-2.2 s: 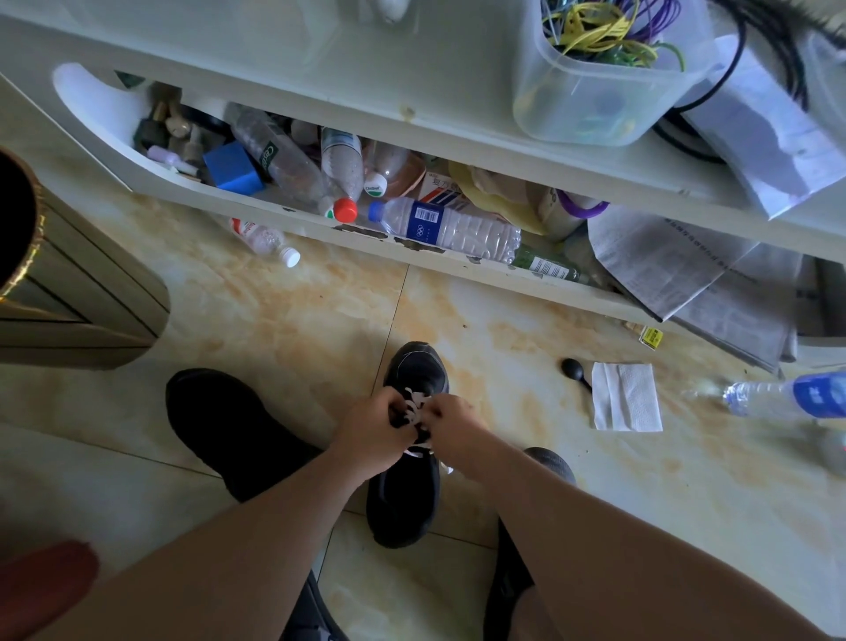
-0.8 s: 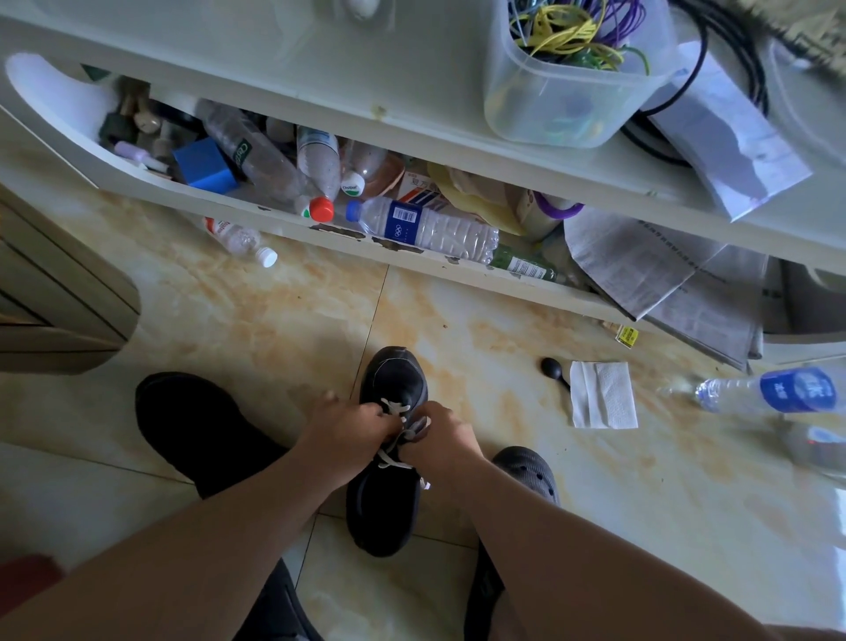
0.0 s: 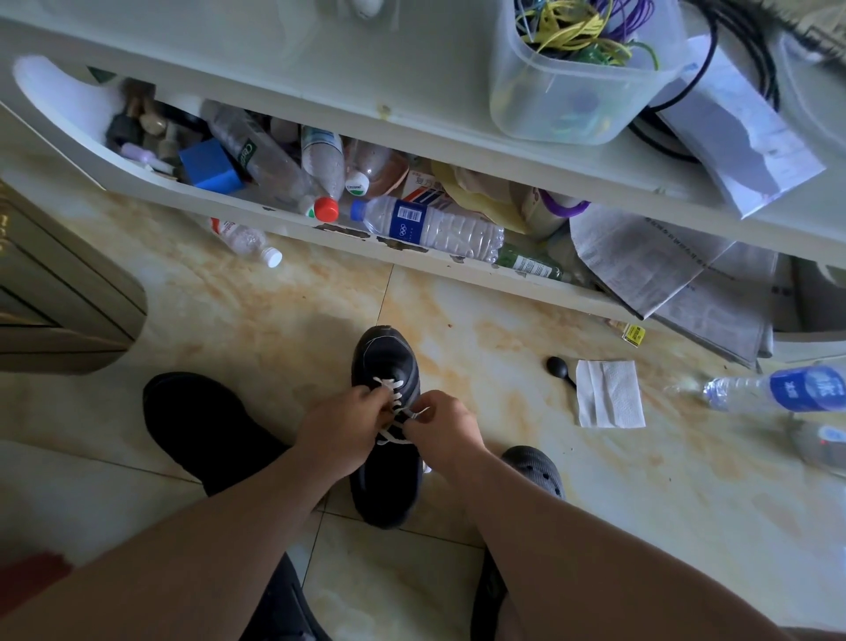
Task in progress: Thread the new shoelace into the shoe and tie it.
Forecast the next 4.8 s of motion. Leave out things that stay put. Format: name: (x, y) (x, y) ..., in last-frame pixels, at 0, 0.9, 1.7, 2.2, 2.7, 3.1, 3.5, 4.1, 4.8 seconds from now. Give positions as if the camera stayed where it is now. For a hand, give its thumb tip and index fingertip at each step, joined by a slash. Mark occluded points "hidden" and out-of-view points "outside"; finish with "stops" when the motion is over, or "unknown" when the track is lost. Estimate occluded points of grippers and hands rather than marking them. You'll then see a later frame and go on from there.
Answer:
left hand: (383, 408)/(386, 403) (360, 422)/(362, 419) (374, 401)/(373, 403) (383, 397)/(397, 392) (367, 398)/(384, 400) (368, 407)/(382, 404) (387, 414)/(380, 409) (380, 419)/(381, 409) (396, 426)/(388, 422)
right hand: (413, 423)/(409, 410) (415, 420)/(412, 429) (423, 412)/(418, 421) (421, 410)/(406, 389) (421, 408)/(406, 408) (413, 386)/(411, 394) (407, 393)/(392, 396) (421, 401)/(408, 401) (411, 419)/(422, 407)

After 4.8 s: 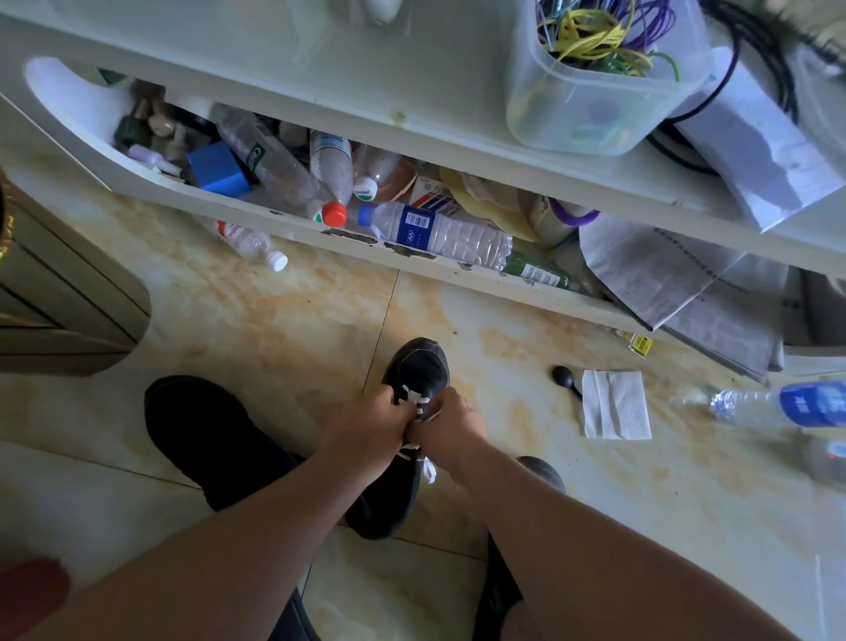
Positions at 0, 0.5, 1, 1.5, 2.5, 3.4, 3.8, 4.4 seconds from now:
black sneaker: (398, 439) (398, 431) (396, 430) (401, 410) (393, 409) (408, 400) stops
white shoelace: (414, 422) (402, 413) (398, 407) (402, 394) (405, 385) stops
left hand: (400, 434)/(393, 430) (385, 402)/(392, 395) (386, 431)/(366, 383) (373, 403)/(359, 380) (402, 394)/(398, 389) (394, 433)/(373, 424) (346, 307)/(347, 339) (330, 359)/(334, 348)
right hand: (416, 427)/(427, 415) (422, 405)/(430, 393) (420, 432)/(422, 409) (448, 414)/(440, 399) (420, 445)/(424, 400) (440, 426)/(462, 443) (484, 319)/(478, 342) (448, 382)/(436, 308)

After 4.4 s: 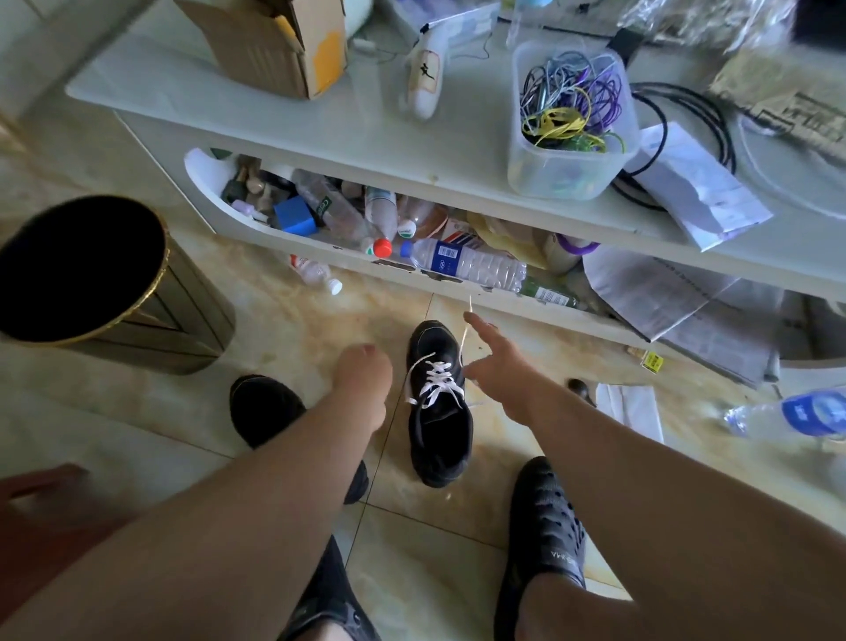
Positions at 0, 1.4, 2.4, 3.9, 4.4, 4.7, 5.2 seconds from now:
black sneaker: (438, 403) (438, 403) (438, 403) (424, 403) (428, 410) (429, 415) (425, 418)
white shoelace: (438, 381) (433, 375) (439, 380) (428, 390) (431, 392) (436, 394) (427, 401)
left hand: (377, 356)/(379, 350) (443, 367)/(447, 374) (374, 369)/(378, 372) (383, 402)/(391, 393) (419, 442)/(410, 405) (431, 407)/(418, 402) (417, 427)/(409, 407)
right hand: (470, 376)/(460, 318) (433, 370)/(434, 373) (489, 371)/(483, 373) (472, 411)/(465, 410) (462, 413)/(456, 414) (465, 414)/(464, 416) (464, 422)/(465, 422)

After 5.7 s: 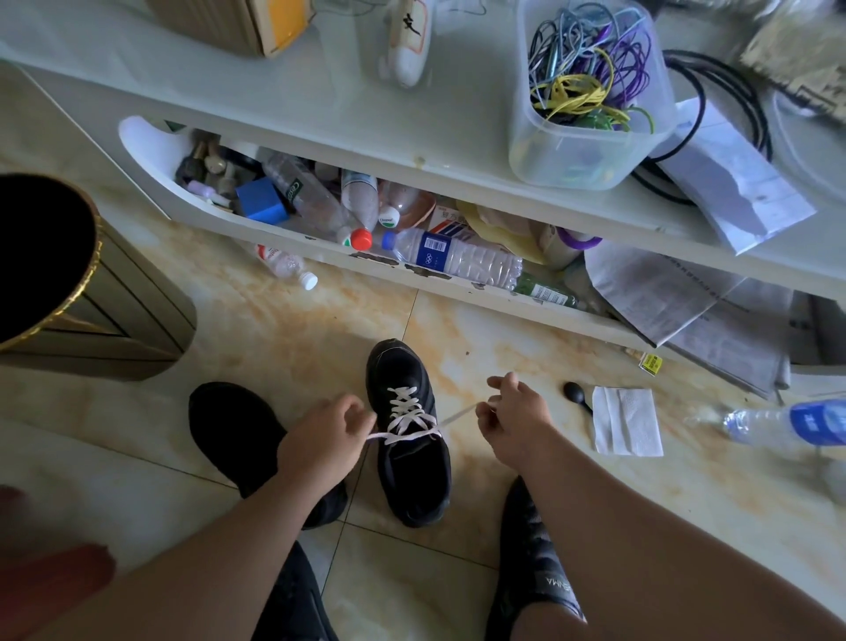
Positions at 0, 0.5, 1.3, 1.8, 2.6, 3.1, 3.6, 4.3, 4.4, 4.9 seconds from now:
black sneaker: (407, 434) (407, 434) (414, 424) (418, 419) (420, 415) stops
white shoelace: (408, 418) (424, 415) (423, 404) (424, 401) (424, 400) (429, 395) (437, 397) (427, 395) stops
left hand: (371, 408)/(362, 414) (424, 406)/(419, 429) (408, 412)/(393, 411) (384, 377)/(399, 392) (415, 387)/(408, 424) (398, 403)/(396, 409) (419, 413)/(419, 415) (430, 407)/(417, 386) (424, 408)/(412, 382) (385, 410)/(392, 396)
right hand: (508, 383)/(486, 386) (424, 388)/(412, 365) (445, 392)/(429, 398) (456, 397)/(443, 408) (416, 430)/(413, 409) (464, 393)/(462, 371) (516, 389)/(513, 366) (459, 407)/(455, 385) (445, 417)/(440, 392) (462, 414)/(459, 418)

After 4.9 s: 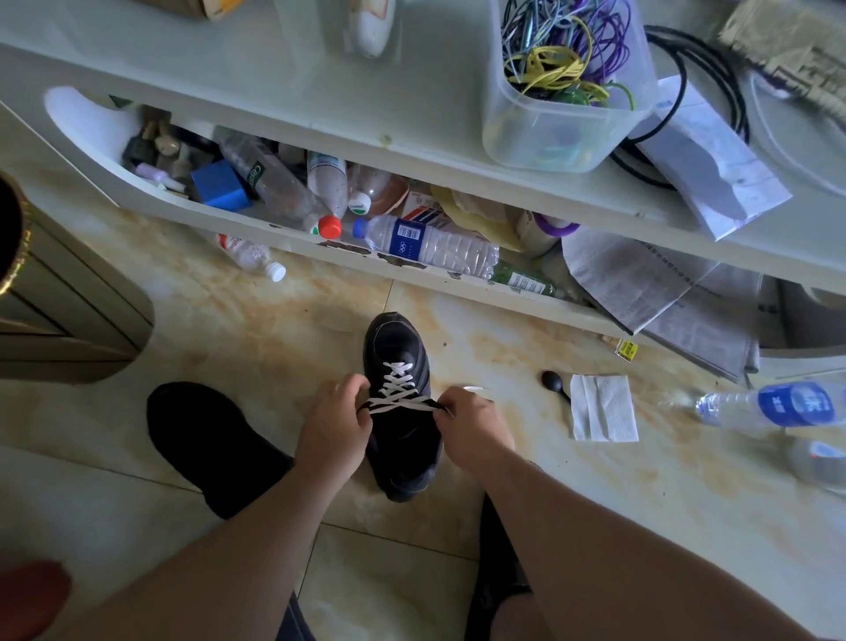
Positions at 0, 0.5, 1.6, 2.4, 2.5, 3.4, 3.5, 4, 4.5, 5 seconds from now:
black sneaker: (400, 407) (400, 411) (396, 421) stops
white shoelace: (399, 391) (400, 398) (404, 411) (404, 414) (403, 413) stops
left hand: (359, 406)/(366, 391) (369, 419)/(383, 395) (382, 397)/(391, 400) (370, 414)/(392, 384) (362, 409)/(372, 404) (379, 436)/(395, 415) (372, 435)/(395, 420) (368, 406)/(389, 399) (377, 425)/(390, 425) (377, 407)/(383, 410)
right hand: (439, 407)/(437, 412) (437, 421)/(436, 418) (427, 394)/(416, 400) (434, 409)/(425, 414) (433, 409)/(420, 413) (417, 435)/(406, 437) (418, 425)/(411, 430) (420, 409)/(414, 411) (424, 423)/(412, 412) (423, 430)/(412, 416)

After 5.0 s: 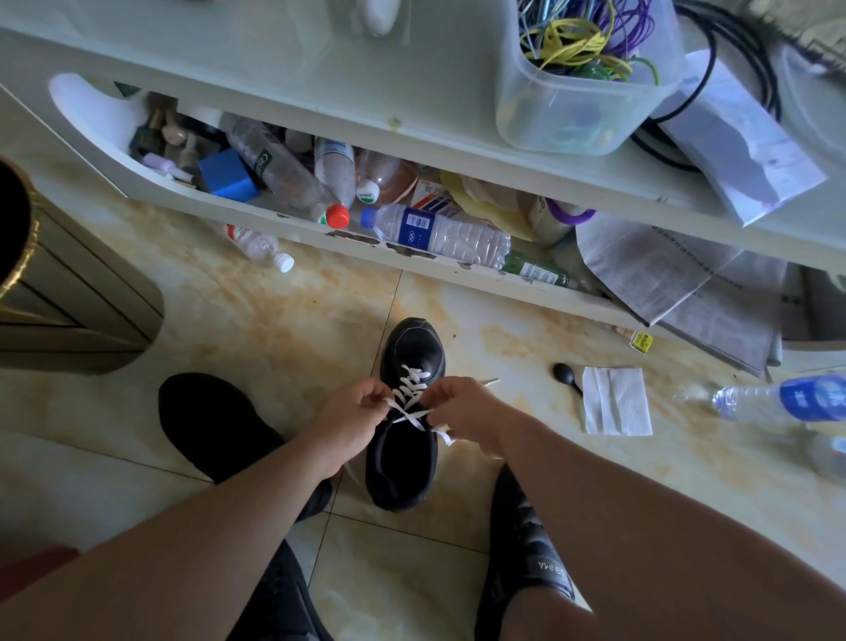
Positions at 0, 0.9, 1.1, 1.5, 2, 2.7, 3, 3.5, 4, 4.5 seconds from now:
left hand: (386, 399)/(393, 402) (412, 383)/(413, 391) (409, 409)/(406, 387) (391, 410)/(408, 388) (387, 439)/(398, 382) (382, 428)/(377, 419) (375, 433)/(373, 426) (391, 398)/(405, 393) (390, 391)/(396, 395) (366, 389)/(369, 405)
right hand: (433, 422)/(421, 408) (418, 399)/(405, 403) (418, 405)/(415, 415) (435, 395)/(422, 399) (422, 406)/(416, 406) (418, 404)/(412, 414) (431, 399)/(427, 414) (415, 419)/(421, 403) (418, 432)/(427, 413) (432, 419)/(429, 386)

